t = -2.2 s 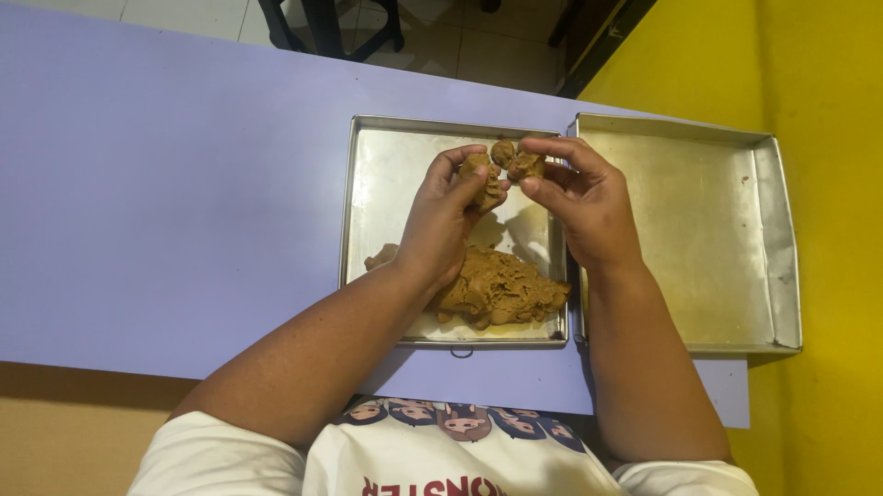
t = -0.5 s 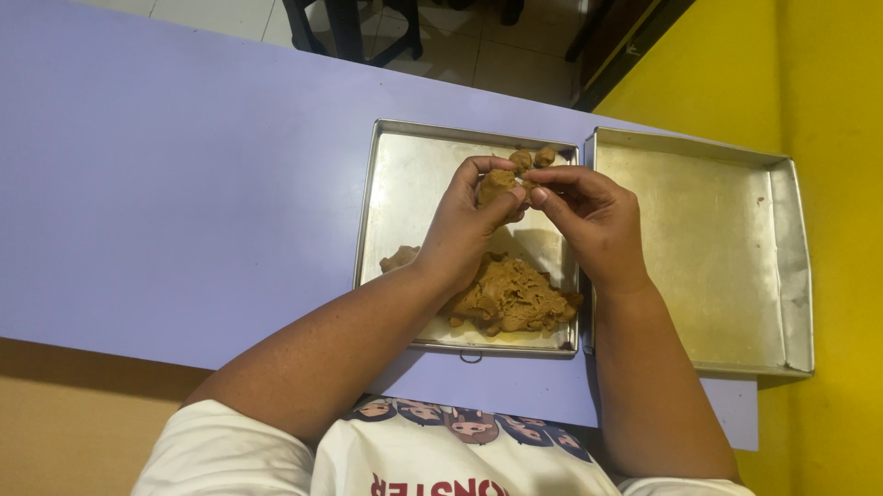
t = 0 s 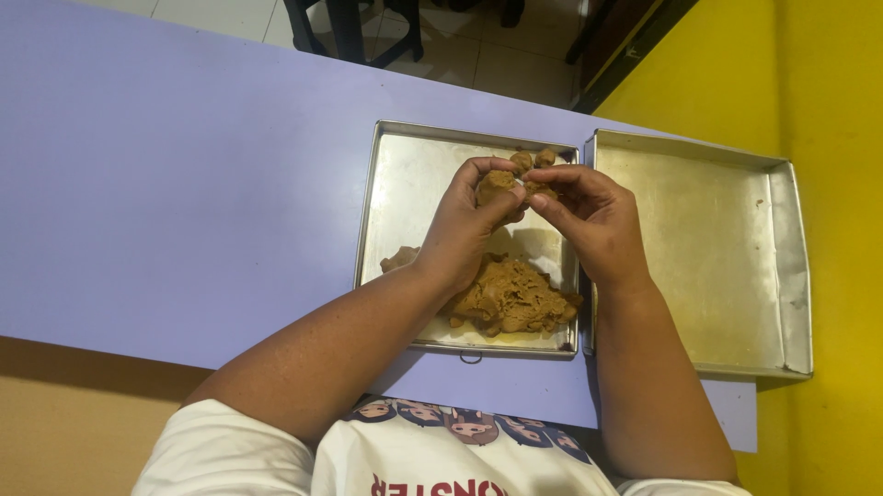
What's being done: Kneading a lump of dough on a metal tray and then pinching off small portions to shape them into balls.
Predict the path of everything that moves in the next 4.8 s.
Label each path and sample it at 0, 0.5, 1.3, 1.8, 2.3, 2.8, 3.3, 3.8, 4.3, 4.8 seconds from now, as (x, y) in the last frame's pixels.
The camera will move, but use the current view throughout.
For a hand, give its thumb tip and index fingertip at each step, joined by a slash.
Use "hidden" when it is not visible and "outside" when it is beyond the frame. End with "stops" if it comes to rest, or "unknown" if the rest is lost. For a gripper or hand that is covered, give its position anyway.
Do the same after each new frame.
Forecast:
handful of brown dough: (498, 186) (493, 185) (487, 182) (486, 183) (482, 181) (477, 181) (478, 180) (478, 180) (495, 183) (498, 176)
small brown dough ball: (539, 194) (556, 176) (552, 182) (561, 177) (564, 174) (594, 157) (583, 163) (565, 174) (547, 192) (529, 210)
left hand: (522, 193)/(512, 165) (513, 195)/(504, 165) (508, 193)/(502, 162) (507, 188)/(500, 163) (502, 188)/(495, 162) (497, 182)/(490, 159) (498, 182)/(491, 158) (498, 182)/(490, 158) (509, 189)/(508, 161) (510, 179)/(504, 151)
right hand: (529, 200)/(534, 174) (559, 174)/(555, 155) (554, 177)/(556, 172) (557, 173)/(552, 154) (579, 162)/(566, 150) (613, 150)/(605, 135) (605, 154)/(585, 139) (553, 179)/(565, 149) (510, 203)/(512, 169) (506, 212)/(512, 170)

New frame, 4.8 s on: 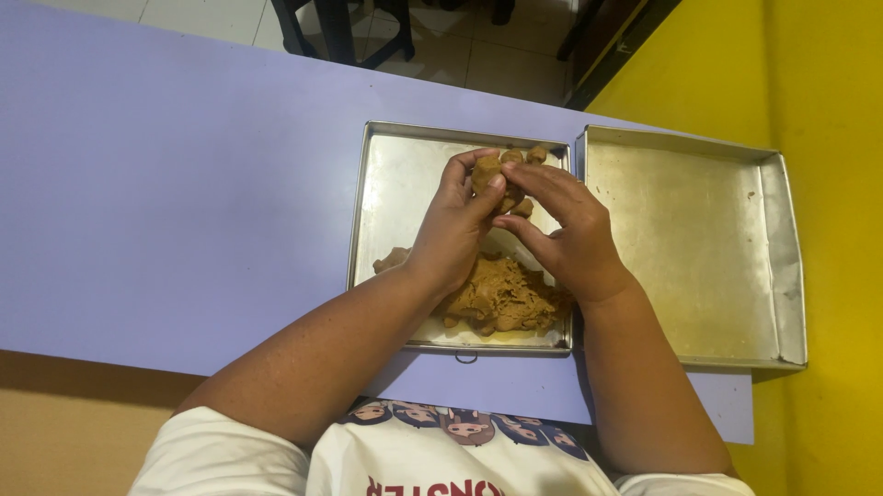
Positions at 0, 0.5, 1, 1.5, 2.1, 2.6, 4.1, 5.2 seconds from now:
left hand: (502, 178)/(496, 150) (508, 182)/(493, 148) (511, 184)/(497, 154) (494, 174)/(485, 150) (492, 175)/(482, 152) (489, 176)/(478, 155) (534, 195)/(508, 161) (496, 181)/(500, 162)
right hand: (499, 212)/(504, 169) (503, 206)/(507, 167) (510, 201)/(513, 181) (557, 172)/(564, 145) (553, 172)/(562, 165) (549, 176)/(540, 159) (529, 192)/(539, 178) (510, 205)/(497, 209)

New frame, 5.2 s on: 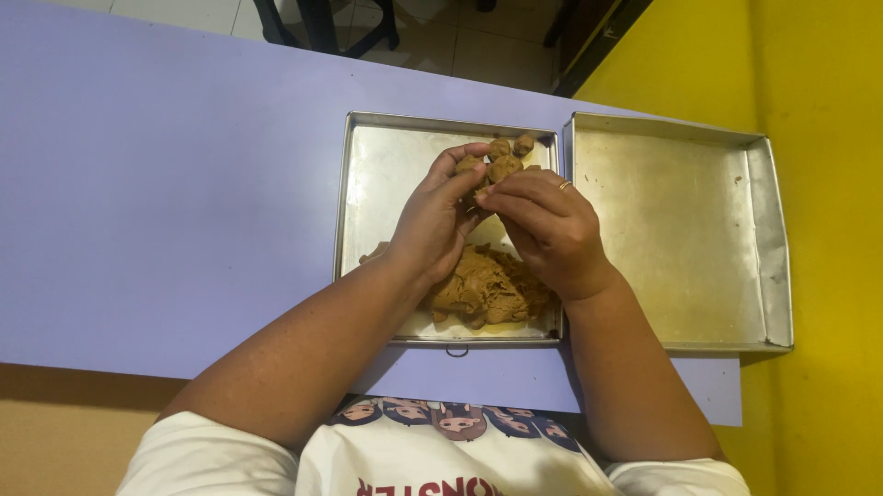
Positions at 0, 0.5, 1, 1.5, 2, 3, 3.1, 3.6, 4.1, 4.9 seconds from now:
handful of brown dough: (476, 178) (474, 179) (467, 177) (450, 157) (453, 158) (481, 173) (483, 176) (486, 182) (480, 167) (484, 158)
small brown dough ball: hidden (503, 174) (522, 164) (547, 156) (527, 174) hidden hidden hidden hidden hidden
small brown dough ball: hidden hidden hidden hidden hidden hidden hidden hidden (538, 165) (522, 173)
left hand: (481, 169)/(484, 149) (480, 169)/(484, 149) (466, 163)/(469, 145) (453, 152)/(441, 130) (449, 151)/(443, 132) (509, 173)/(499, 145) (512, 176)/(501, 150) (510, 177)/(503, 159) (489, 158)/(488, 146) (476, 157)/(478, 140)
right hand: (494, 193)/(481, 198) (508, 183)/(508, 153) (527, 165)/(528, 140) (554, 145)/(549, 129) (518, 180)/(509, 164) (499, 195)/(500, 165) (494, 201)/(499, 163) (504, 192)/(511, 171) (544, 159)/(540, 137) (522, 171)/(519, 150)

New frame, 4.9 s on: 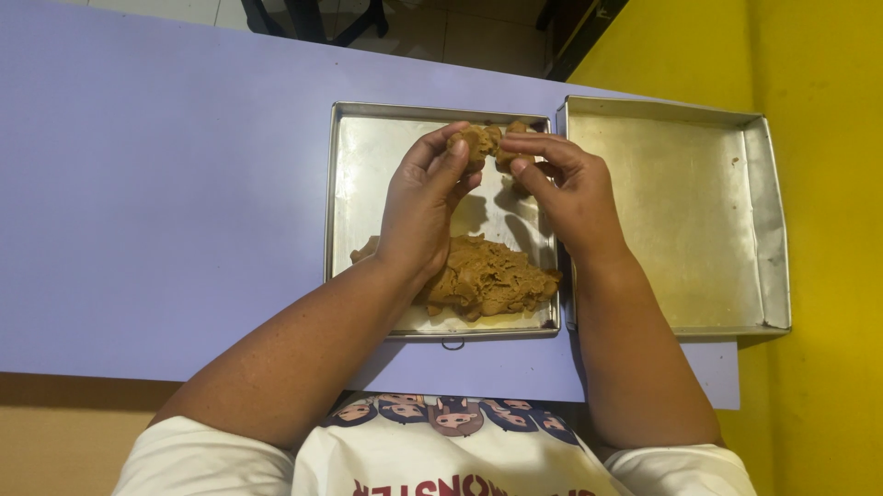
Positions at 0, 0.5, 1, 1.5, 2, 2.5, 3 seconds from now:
handful of brown dough: (472, 146) (489, 167) (493, 165) (483, 157) (471, 163) (452, 167) (470, 171)
small brown dough ball: (512, 160) hidden hidden hidden hidden (491, 176) (491, 176)
left hand: (463, 145)/(465, 127) (496, 166)/(496, 146) (488, 158)/(492, 144) (471, 149)/(483, 133) (464, 152)/(474, 140) (437, 142)/(458, 140) (413, 133)/(418, 111)
right hand: (511, 158)/(507, 136) (486, 184)/(491, 150) (507, 165)/(512, 141) (523, 161)/(523, 125) (547, 134)/(526, 125) (555, 130)/(535, 115) (499, 167)/(507, 149)

